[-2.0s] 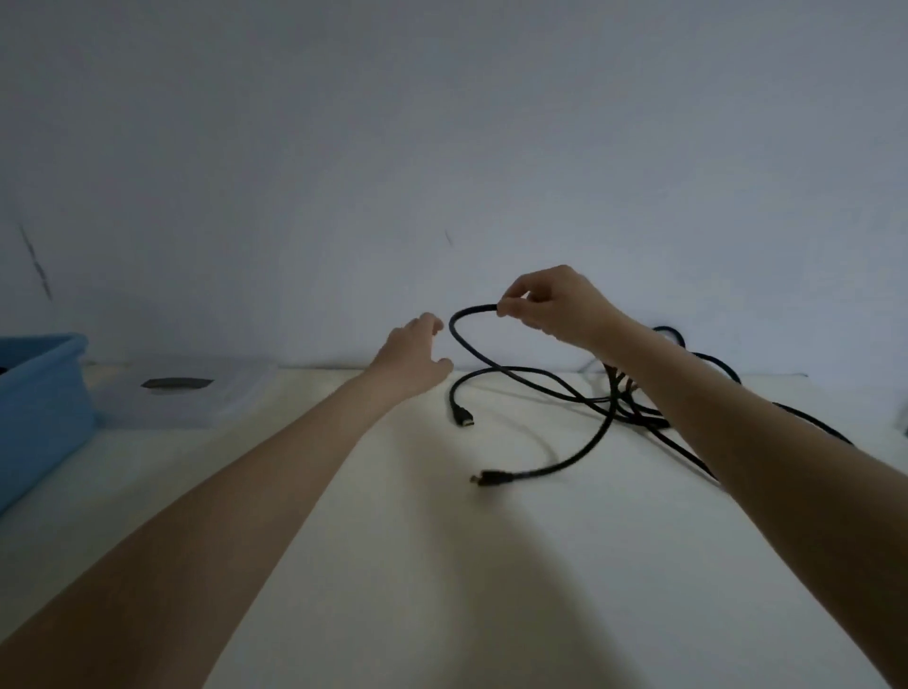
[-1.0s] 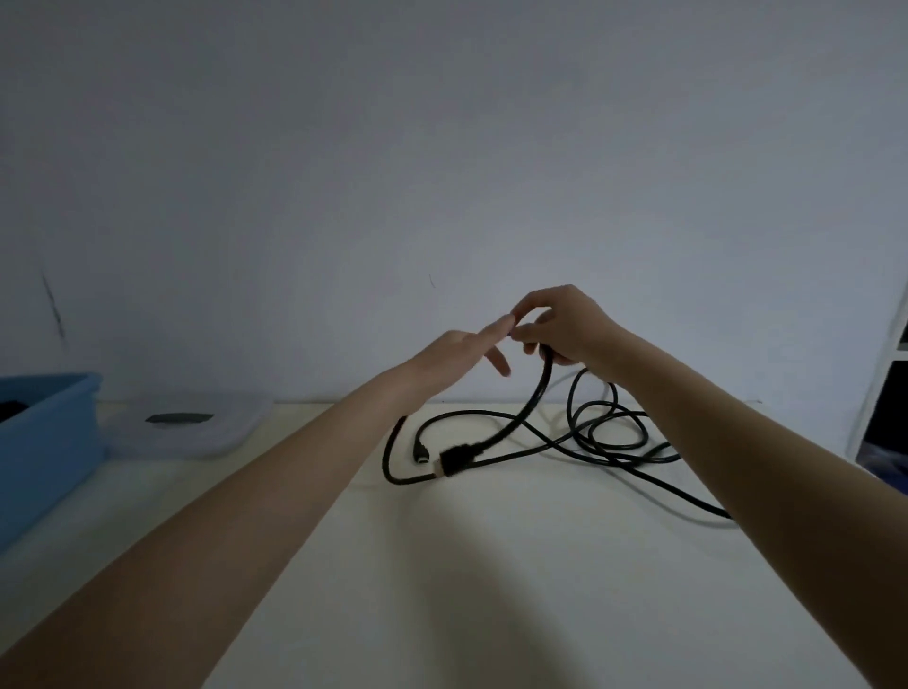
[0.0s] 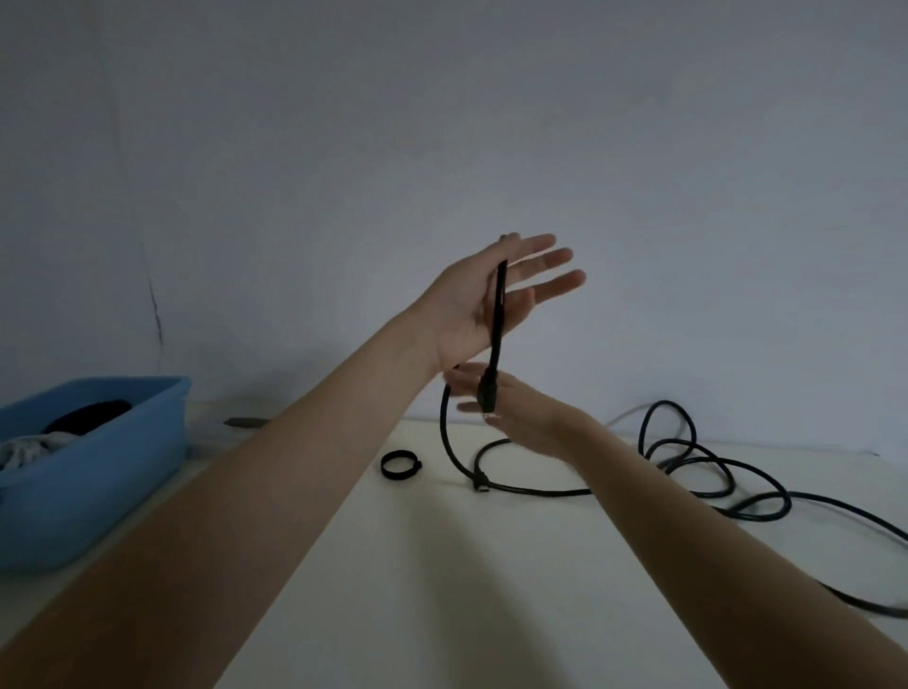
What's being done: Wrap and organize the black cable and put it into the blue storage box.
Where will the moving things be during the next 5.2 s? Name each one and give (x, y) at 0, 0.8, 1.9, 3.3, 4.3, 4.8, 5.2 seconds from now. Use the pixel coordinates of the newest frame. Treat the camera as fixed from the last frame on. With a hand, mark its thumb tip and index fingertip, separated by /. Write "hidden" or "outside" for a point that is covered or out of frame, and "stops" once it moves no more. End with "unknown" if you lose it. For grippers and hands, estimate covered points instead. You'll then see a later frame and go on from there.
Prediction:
black HDMI cable: (567, 462) (538, 388) (562, 400) (557, 349) (546, 403) (578, 390) (582, 392)
left hand: (527, 239)/(561, 252) (468, 207)/(458, 224) (570, 276)/(618, 288) (570, 187)/(593, 169) (565, 321)/(570, 304) (591, 386)/(545, 390) (594, 347)/(603, 391)
right hand: (431, 384)/(434, 385) (519, 383)/(539, 400) (550, 353)/(550, 410) (544, 359)/(548, 394) (528, 369)/(534, 380) (568, 344)/(583, 362) (570, 336)/(588, 350)

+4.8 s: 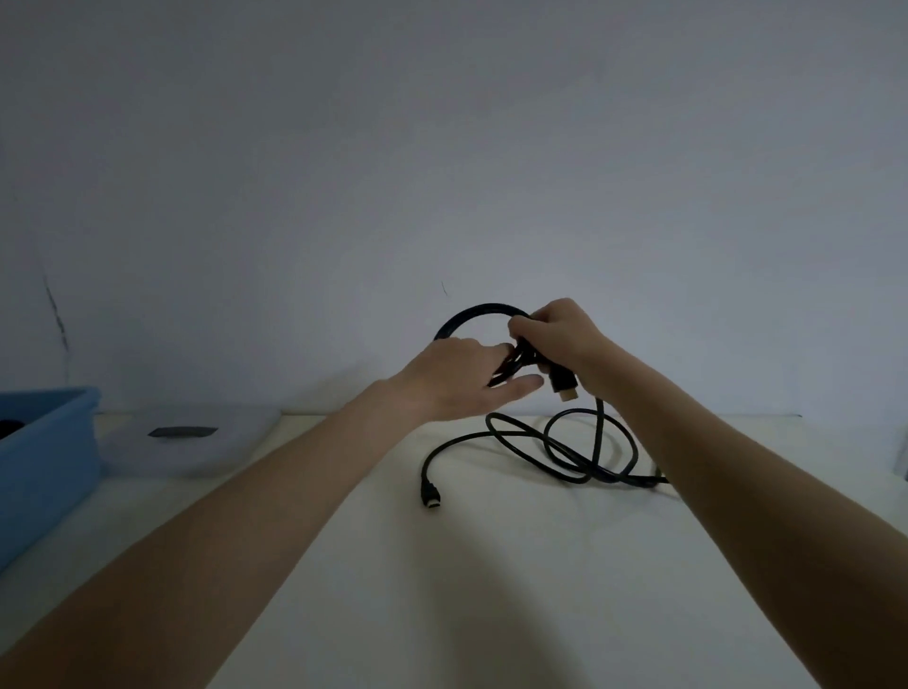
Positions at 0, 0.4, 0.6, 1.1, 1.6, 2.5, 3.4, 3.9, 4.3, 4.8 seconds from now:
black HDMI cable: (525, 376) (528, 379) (530, 367) (521, 380) (536, 377) (504, 371) (477, 279) (484, 350) (512, 400) (465, 229)
left hand: (538, 372)/(492, 379) (538, 332)/(549, 377) (552, 324)/(553, 376) (548, 332)/(533, 403) (538, 371)/(530, 381) (502, 322)/(485, 329) (473, 201)/(481, 180) (504, 307)/(502, 321) (524, 332)/(567, 386) (461, 146)/(460, 152)
right hand: (513, 330)/(528, 347) (515, 322)/(533, 335) (515, 297)/(520, 324) (496, 326)/(505, 348) (508, 341)/(536, 354) (560, 286)/(559, 320) (492, 316)/(506, 375) (494, 340)/(516, 338) (546, 292)/(569, 295) (493, 425)/(525, 434)

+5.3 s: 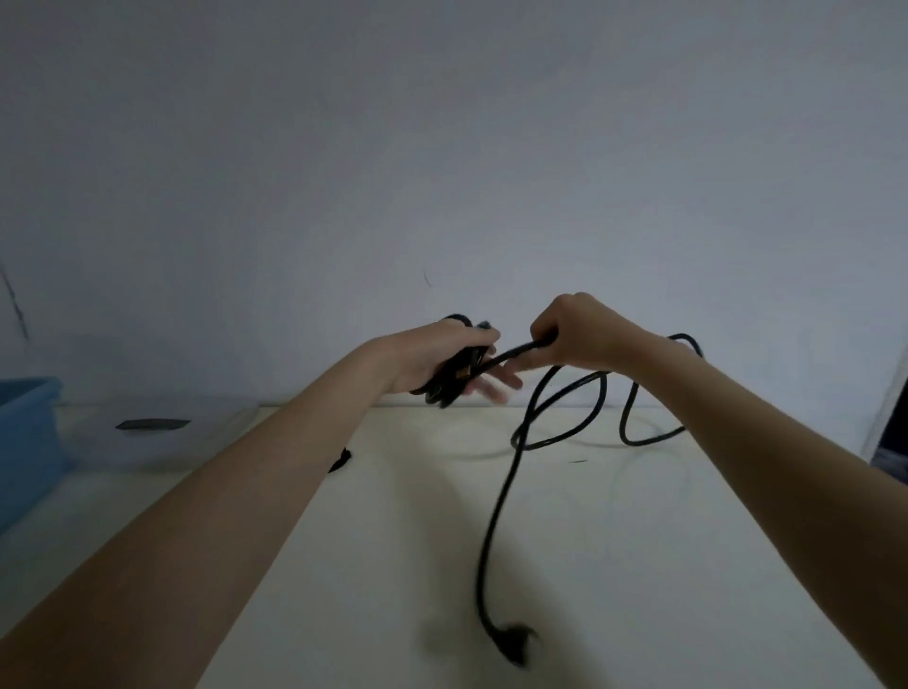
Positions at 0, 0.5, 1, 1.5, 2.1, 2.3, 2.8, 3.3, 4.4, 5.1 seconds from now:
black HDMI cable: (468, 365) (513, 358) (458, 265) (448, 374) (519, 339) (481, 292) (405, 297) (449, 380) (416, 329) (478, 335)
left hand: (502, 334)/(506, 363) (516, 294)/(558, 332) (470, 205)/(481, 201) (484, 319)/(481, 356) (520, 289)/(540, 316) (481, 239)/(498, 253) (422, 248)/(437, 262) (488, 316)/(480, 357) (457, 292)/(454, 316) (475, 300)/(485, 310)
right hand: (501, 371)/(563, 352) (526, 300)/(544, 317) (484, 377)/(499, 376) (503, 304)/(500, 308) (513, 324)/(525, 329) (522, 325)/(535, 341) (466, 355)/(491, 360) (471, 327)/(534, 316) (457, 339)/(486, 350) (495, 340)/(487, 347)

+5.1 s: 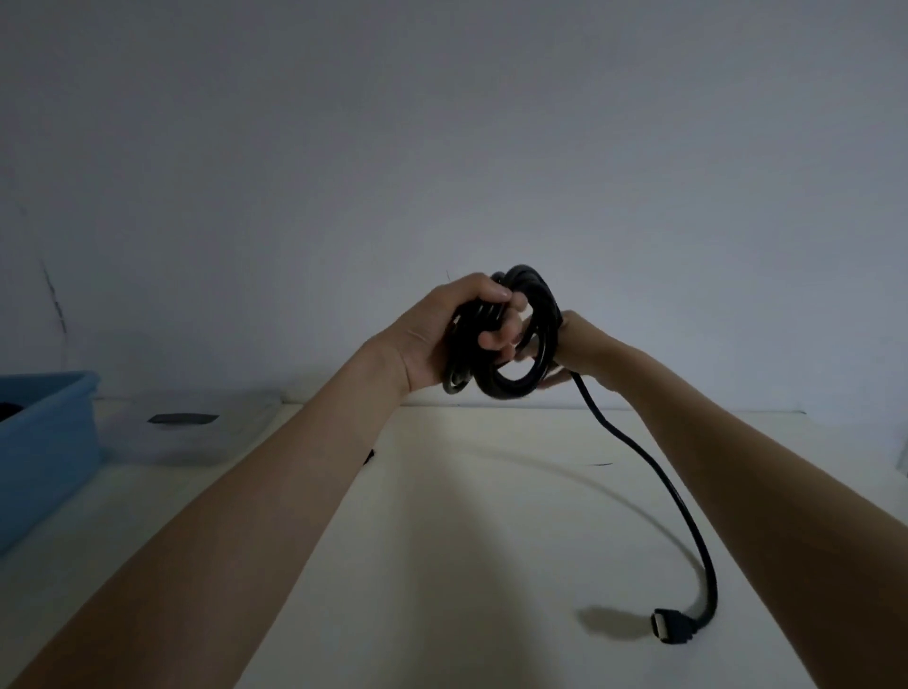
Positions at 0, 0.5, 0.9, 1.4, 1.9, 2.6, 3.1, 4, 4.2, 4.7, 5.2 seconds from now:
black HDMI cable: (505, 335) (434, 270) (502, 290) (476, 286) (500, 306) (402, 225) (441, 311) (496, 355) (473, 320) (446, 314) (432, 309)
left hand: (506, 301)/(516, 311) (418, 207)/(415, 222) (497, 218)/(500, 236) (483, 215)/(472, 229) (504, 246)/(516, 266) (437, 175)/(452, 179) (486, 274)/(482, 298) (510, 330)/(512, 345) (480, 285)/(482, 295) (452, 264)/(451, 274) (412, 254)/(429, 261)
right hand: (521, 341)/(513, 347) (520, 347)/(528, 355) (482, 301)/(473, 289) (537, 277)/(542, 263) (509, 320)/(530, 343) (482, 317)/(459, 317) (499, 308)/(532, 314) (545, 363)/(554, 371) (535, 378)/(532, 382) (484, 369)/(469, 371) (453, 350)/(458, 373)

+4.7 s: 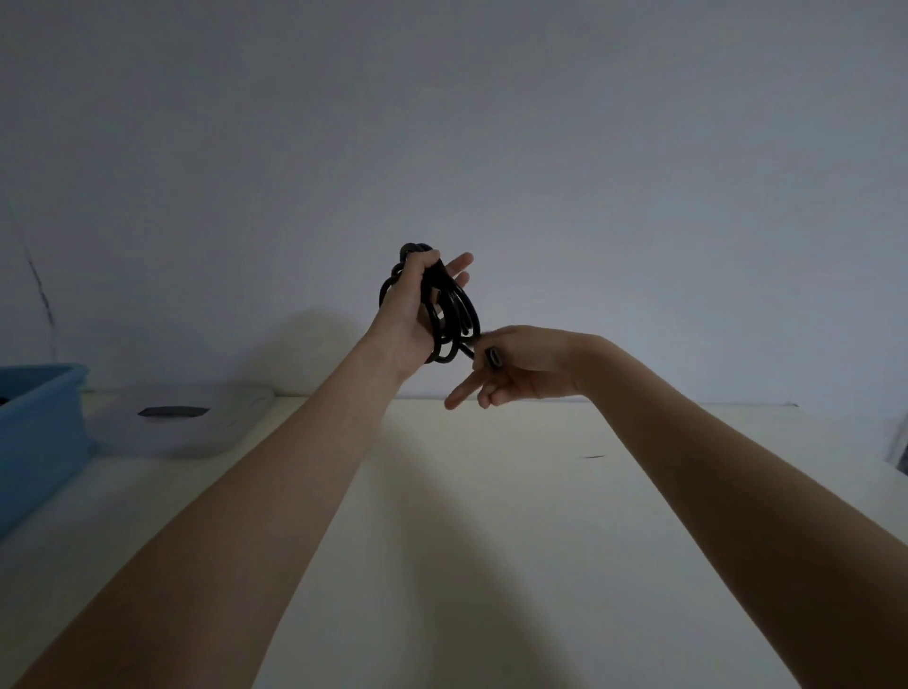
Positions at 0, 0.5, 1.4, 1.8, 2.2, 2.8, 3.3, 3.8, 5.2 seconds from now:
black HDMI cable: (437, 305) (423, 300) (480, 365) (487, 402) (467, 383) (381, 439) (362, 467) (289, 445) (406, 462)
black velcro cable tie: (352, 448) (352, 448) (352, 448) (352, 448) (352, 448) (352, 448) (352, 448) (363, 443) (410, 401)
left hand: (443, 255)/(442, 265) (403, 245)/(420, 252) (496, 294)/(507, 348) (478, 335)/(477, 376) (461, 321)/(463, 356) (368, 415)/(378, 407) (364, 438)/(352, 443) (283, 427)/(279, 424) (417, 399)/(420, 437)
right hand: (475, 361)/(460, 363) (444, 342)/(450, 365) (462, 307)/(463, 336) (430, 338)/(481, 363) (458, 294)/(467, 351) (344, 354)/(364, 406) (371, 398)/(373, 421) (367, 438)/(362, 443) (413, 389)/(427, 394)

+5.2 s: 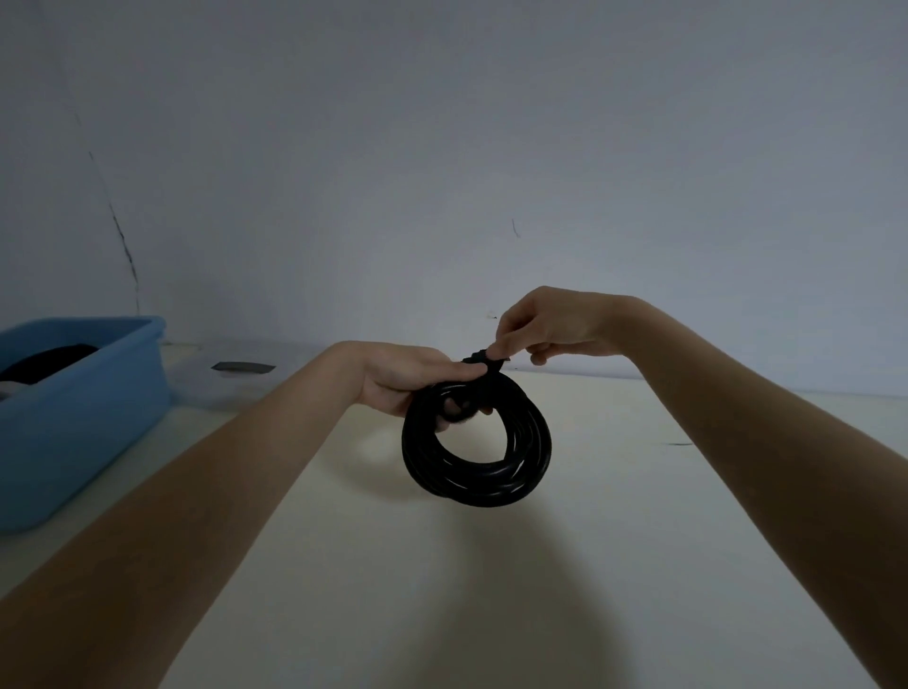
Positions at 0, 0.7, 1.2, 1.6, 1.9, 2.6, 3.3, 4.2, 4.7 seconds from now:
black HDMI cable: (477, 438) (503, 447) (485, 458) (515, 437) (512, 438) (513, 451) (502, 445) (541, 394) (518, 377)
black velcro cable tie: (485, 372) (494, 370) hidden hidden hidden hidden (524, 358) (538, 348) (512, 344)
left hand: (492, 371)/(492, 411) (512, 411)/(517, 423) (498, 437)/(495, 424) (540, 420)/(523, 405) (535, 421)/(515, 404) (539, 400)/(523, 397) (511, 375)/(514, 384) (533, 343)/(544, 351) (516, 330)/(526, 331)
right hand: (487, 359)/(501, 365) (477, 348)/(496, 347) (489, 377)/(501, 389) (518, 380)/(501, 398) (516, 386)/(507, 399) (505, 364)/(504, 381) (515, 329)/(542, 338) (537, 342)/(522, 349) (564, 246)/(518, 287)

